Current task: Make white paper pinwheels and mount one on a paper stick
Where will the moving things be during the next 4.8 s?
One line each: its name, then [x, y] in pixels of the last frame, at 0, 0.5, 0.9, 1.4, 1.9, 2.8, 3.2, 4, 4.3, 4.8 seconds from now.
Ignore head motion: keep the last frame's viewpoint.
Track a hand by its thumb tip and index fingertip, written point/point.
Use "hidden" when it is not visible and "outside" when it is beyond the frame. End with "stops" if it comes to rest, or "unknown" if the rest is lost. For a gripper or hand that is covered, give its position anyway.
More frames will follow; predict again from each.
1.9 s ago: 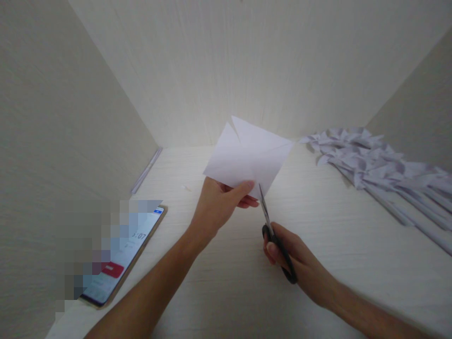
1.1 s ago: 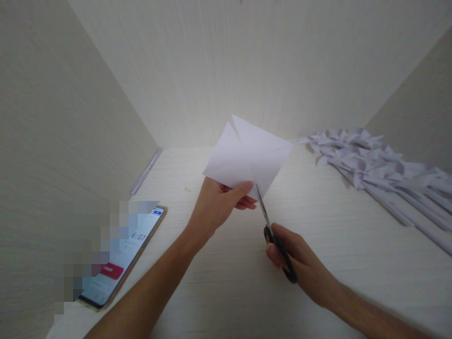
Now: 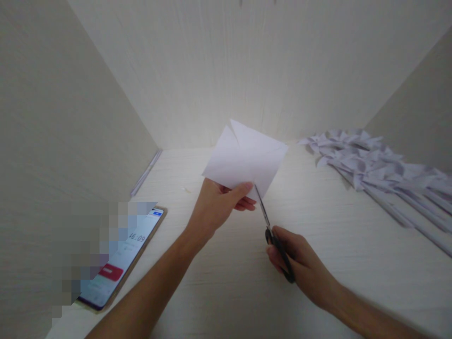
white paper square: [246, 159] [248, 162] [254, 168] [255, 168] [253, 169] [257, 172] [254, 175] [229, 160] [236, 161] [237, 164]
black-handled scissors: [273, 235] [272, 234] [273, 233] [273, 231] [273, 229] [274, 228] [275, 232] [280, 224] [274, 232] [271, 235]
left hand: [255, 183]/[252, 192] [258, 186]/[256, 196] [262, 192]/[260, 202] [263, 193]/[261, 204] [262, 193]/[261, 205] [264, 194]/[261, 197] [238, 172]/[236, 178] [244, 176]/[240, 187] [246, 178]/[240, 169] [248, 180]/[244, 172]
right hand: [262, 245]/[279, 258] [262, 243]/[278, 256] [263, 240]/[277, 255] [264, 240]/[278, 254] [263, 240]/[277, 253] [263, 239]/[277, 252] [272, 244]/[279, 259] [278, 231]/[277, 251] [268, 241]/[269, 254] [264, 245]/[269, 256]

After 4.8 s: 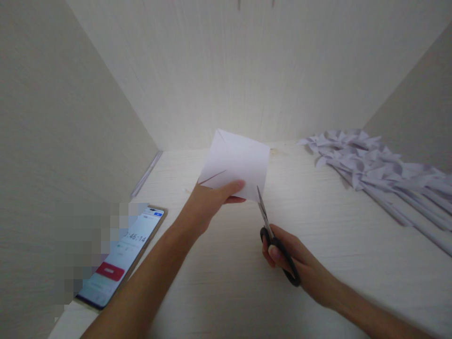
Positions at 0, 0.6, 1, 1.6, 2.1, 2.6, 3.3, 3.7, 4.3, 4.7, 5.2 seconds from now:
white paper square: [236, 165] [238, 163] [238, 163] [239, 161] [240, 161] [244, 164] [253, 171] [255, 173] [251, 175] [252, 176] [248, 170]
left hand: [247, 180]/[243, 172] [247, 181]/[243, 171] [248, 181]/[241, 171] [247, 182]/[241, 173] [247, 182]/[241, 173] [250, 185]/[246, 178] [255, 193]/[255, 193] [257, 195]/[256, 195] [257, 195]/[254, 189] [257, 195]/[254, 190] [250, 181]/[247, 183]
right hand: [263, 244]/[268, 255] [263, 246]/[271, 256] [262, 247]/[271, 256] [262, 248]/[277, 259] [261, 247]/[278, 258] [261, 247]/[279, 258] [263, 244]/[278, 257] [262, 243]/[276, 257] [262, 242]/[278, 256] [262, 243]/[279, 256] [260, 244]/[275, 255]

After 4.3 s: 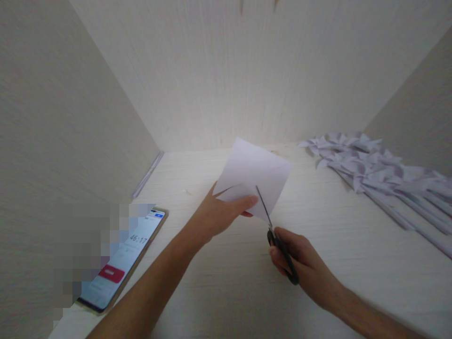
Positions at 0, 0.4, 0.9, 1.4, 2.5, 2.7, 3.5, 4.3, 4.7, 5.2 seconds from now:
white paper square: [253, 178] [254, 178] [250, 172] [233, 180] [240, 212] [240, 212] [240, 212] [229, 208] [230, 208] [235, 209]
black-handled scissors: [273, 234] [273, 234] [269, 234] [286, 219] [278, 210] stops
left hand: [259, 197]/[256, 192] [260, 197]/[256, 193] [252, 184]/[249, 185] [241, 189]/[235, 181] [251, 221]/[250, 225] [252, 222]/[250, 226] [252, 224]/[251, 237] [241, 217]/[241, 237] [242, 217]/[241, 237] [246, 219]/[245, 234]
right hand: [264, 245]/[279, 259] [264, 246]/[281, 259] [262, 247]/[276, 259] [267, 233]/[271, 237] [259, 224]/[269, 222] [259, 225]/[269, 223] [259, 226]/[268, 226] [255, 232]/[263, 228] [255, 234]/[264, 228] [255, 228]/[266, 223]

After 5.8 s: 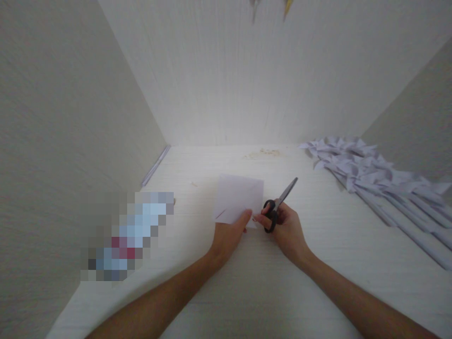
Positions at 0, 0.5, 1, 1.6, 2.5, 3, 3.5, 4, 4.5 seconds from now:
white paper square: [239, 199] [222, 191] [212, 188] stops
black-handled scissors: [277, 204] [268, 207] [261, 224] [260, 226] stops
left hand: [249, 209]/[247, 222] [237, 198]/[242, 204] [227, 190]/[231, 192] [229, 192]/[233, 194] stops
right hand: [254, 217]/[265, 213] [260, 214]/[264, 221] [256, 235]/[272, 245] [254, 237]/[272, 248] [255, 237]/[273, 248] [254, 235]/[273, 246] [253, 235]/[270, 247] stops

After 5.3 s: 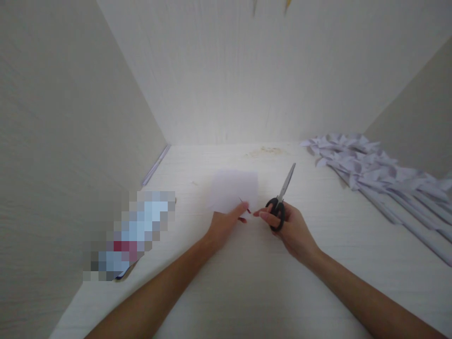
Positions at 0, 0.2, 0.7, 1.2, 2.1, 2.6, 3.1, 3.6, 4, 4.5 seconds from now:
white paper square: [234, 191] [240, 196] [241, 196] [241, 195] [259, 189] [251, 201] [242, 194] [236, 195] [241, 197] [242, 197]
black-handled scissors: [280, 199] [280, 201] [280, 202] [281, 201] [298, 193] [302, 191] [280, 205] stops
left hand: [247, 202]/[246, 211] [252, 207]/[252, 216] [253, 208]/[254, 212] [253, 207]/[253, 212] [248, 201]/[243, 207] [258, 215]/[254, 210] [252, 204]/[248, 208] [248, 202]/[244, 203] [252, 206]/[250, 210] [253, 208]/[246, 213]
right hand: [259, 212]/[267, 214] [256, 213]/[266, 214] [257, 215]/[266, 214] [258, 217]/[267, 213] [273, 202]/[281, 203] [277, 200]/[285, 202] [253, 221]/[265, 218] [257, 220]/[266, 216] [254, 227]/[267, 218] [256, 221]/[267, 217]

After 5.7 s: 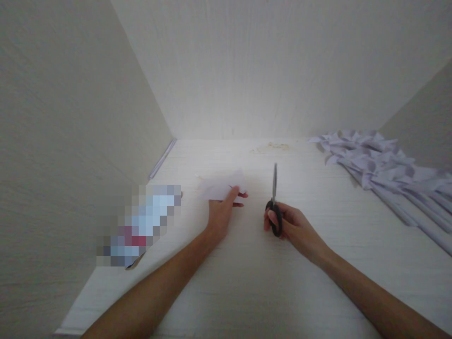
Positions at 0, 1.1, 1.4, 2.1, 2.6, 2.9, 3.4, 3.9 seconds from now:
white paper square: [222, 186] [218, 186] [217, 185] [217, 185] [217, 185] [217, 185] [230, 187] [245, 195]
black-handled scissors: [274, 202] [265, 221] [265, 220] [263, 221] [263, 220] [263, 220] [282, 198] [288, 197]
left hand: [239, 186]/[240, 188] [235, 183]/[237, 188] [235, 184]/[237, 188] [234, 184]/[237, 188] [234, 184]/[237, 188] [234, 184]/[237, 188] [246, 190]/[245, 193] [260, 203]/[261, 213]
right hand: [265, 211]/[267, 219] [259, 232]/[276, 242] [260, 230]/[277, 243] [258, 228]/[274, 245] [259, 226]/[274, 245] [257, 229]/[275, 245] [265, 211]/[271, 216] [265, 211]/[273, 211]

